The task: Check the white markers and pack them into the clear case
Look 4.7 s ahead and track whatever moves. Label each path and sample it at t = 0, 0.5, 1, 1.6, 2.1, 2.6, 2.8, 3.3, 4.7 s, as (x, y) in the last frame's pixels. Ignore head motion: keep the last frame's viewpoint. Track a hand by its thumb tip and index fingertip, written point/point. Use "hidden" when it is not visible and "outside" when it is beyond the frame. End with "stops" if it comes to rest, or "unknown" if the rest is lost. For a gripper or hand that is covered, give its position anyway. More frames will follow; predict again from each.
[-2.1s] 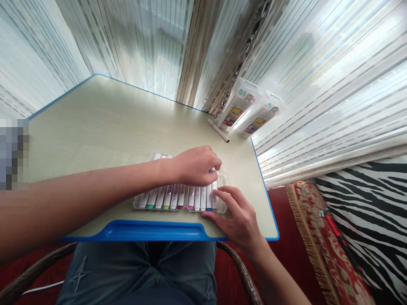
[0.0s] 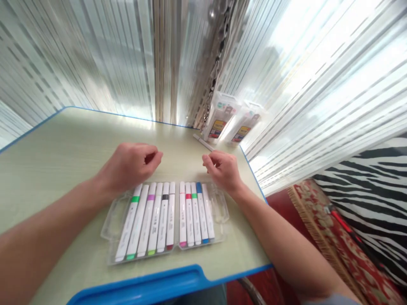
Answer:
left hand: (161, 154)/(149, 167) (157, 152)/(145, 169) (171, 174)/(169, 179) (173, 178)/(171, 183) stops
right hand: (205, 155)/(206, 169) (209, 156)/(208, 163) (188, 185)/(182, 187) (186, 187)/(182, 188) (188, 182)/(190, 190) (190, 176)/(191, 189) (191, 175)/(191, 188) (194, 172)/(196, 184) (193, 177)/(199, 186)

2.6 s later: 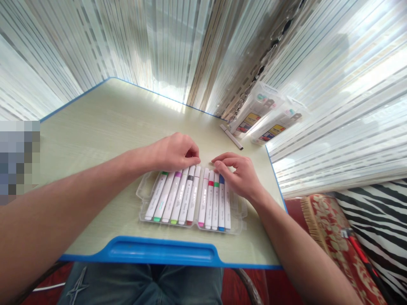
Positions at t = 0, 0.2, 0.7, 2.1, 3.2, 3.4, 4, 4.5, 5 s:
right hand: (216, 163)/(214, 175) (217, 162)/(214, 175) (219, 160)/(219, 172) (217, 165)/(221, 174) (213, 168)/(213, 174) (213, 168)/(213, 174) (212, 167)/(212, 173) (221, 168)/(210, 172) (225, 168)/(208, 165)

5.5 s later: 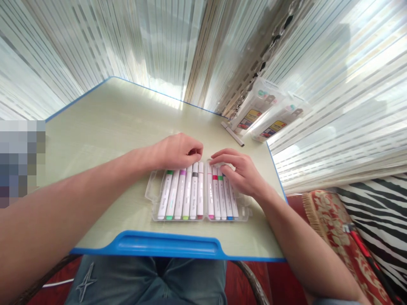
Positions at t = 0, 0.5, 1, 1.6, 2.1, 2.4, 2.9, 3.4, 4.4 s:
slim white marker with black band: (233, 134) (233, 134) (233, 134) (233, 134) (233, 134) (233, 134) (234, 135) (225, 133) (219, 132)
left hand: (198, 157)/(194, 162) (197, 158)/(194, 162) (197, 157)/(194, 162) (198, 157)/(195, 162) (199, 156)/(195, 161) (198, 157)/(196, 162) (201, 152)/(191, 160) (202, 137)/(197, 146) (202, 123)/(205, 123)
right hand: (224, 166)/(210, 167) (226, 163)/(216, 168) (226, 162)/(219, 170) (229, 158)/(225, 170) (232, 156)/(228, 170) (234, 152)/(230, 163) (239, 142)/(237, 144) (235, 145)/(235, 146) (237, 143)/(231, 135)

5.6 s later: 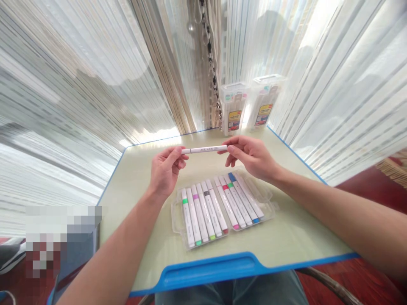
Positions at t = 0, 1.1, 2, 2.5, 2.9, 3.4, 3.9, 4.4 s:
slim white marker with black band: (205, 150) (205, 150) (206, 151) (207, 155) (207, 156) (208, 157) stops
left hand: (183, 148)/(185, 150) (183, 150)/(186, 150) (187, 154)/(190, 152) (190, 155)/(192, 154) (192, 156)/(195, 155) (195, 157)/(197, 158) stops
right hand: (226, 148)/(222, 148) (225, 147)/(223, 148) (224, 146)/(223, 150) (222, 149)/(221, 154) (221, 152)/(221, 154) (220, 152)/(220, 157) (218, 160)/(218, 164) (218, 161)/(218, 160)

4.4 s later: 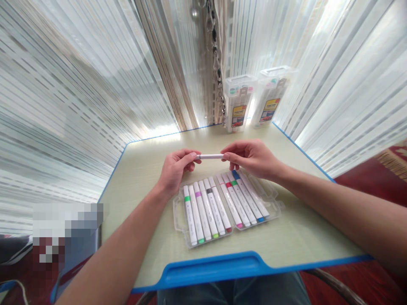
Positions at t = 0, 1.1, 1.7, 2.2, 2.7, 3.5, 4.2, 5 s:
slim white marker with black band: (212, 157) (212, 158) (211, 159) (212, 163) (213, 165) (216, 169) stops
left hand: (199, 154)/(201, 155) (204, 158)/(204, 160) (204, 157)/(203, 161) (206, 157)/(204, 162) (208, 160)/(206, 164) (214, 165)/(212, 168) (215, 169)/(213, 170) (215, 170)/(212, 172)
right hand: (222, 158)/(221, 157) (222, 161)/(221, 159) (221, 160)/(221, 163) (221, 167)/(220, 168) (222, 168)/(219, 169) (222, 171)/(219, 173) stops

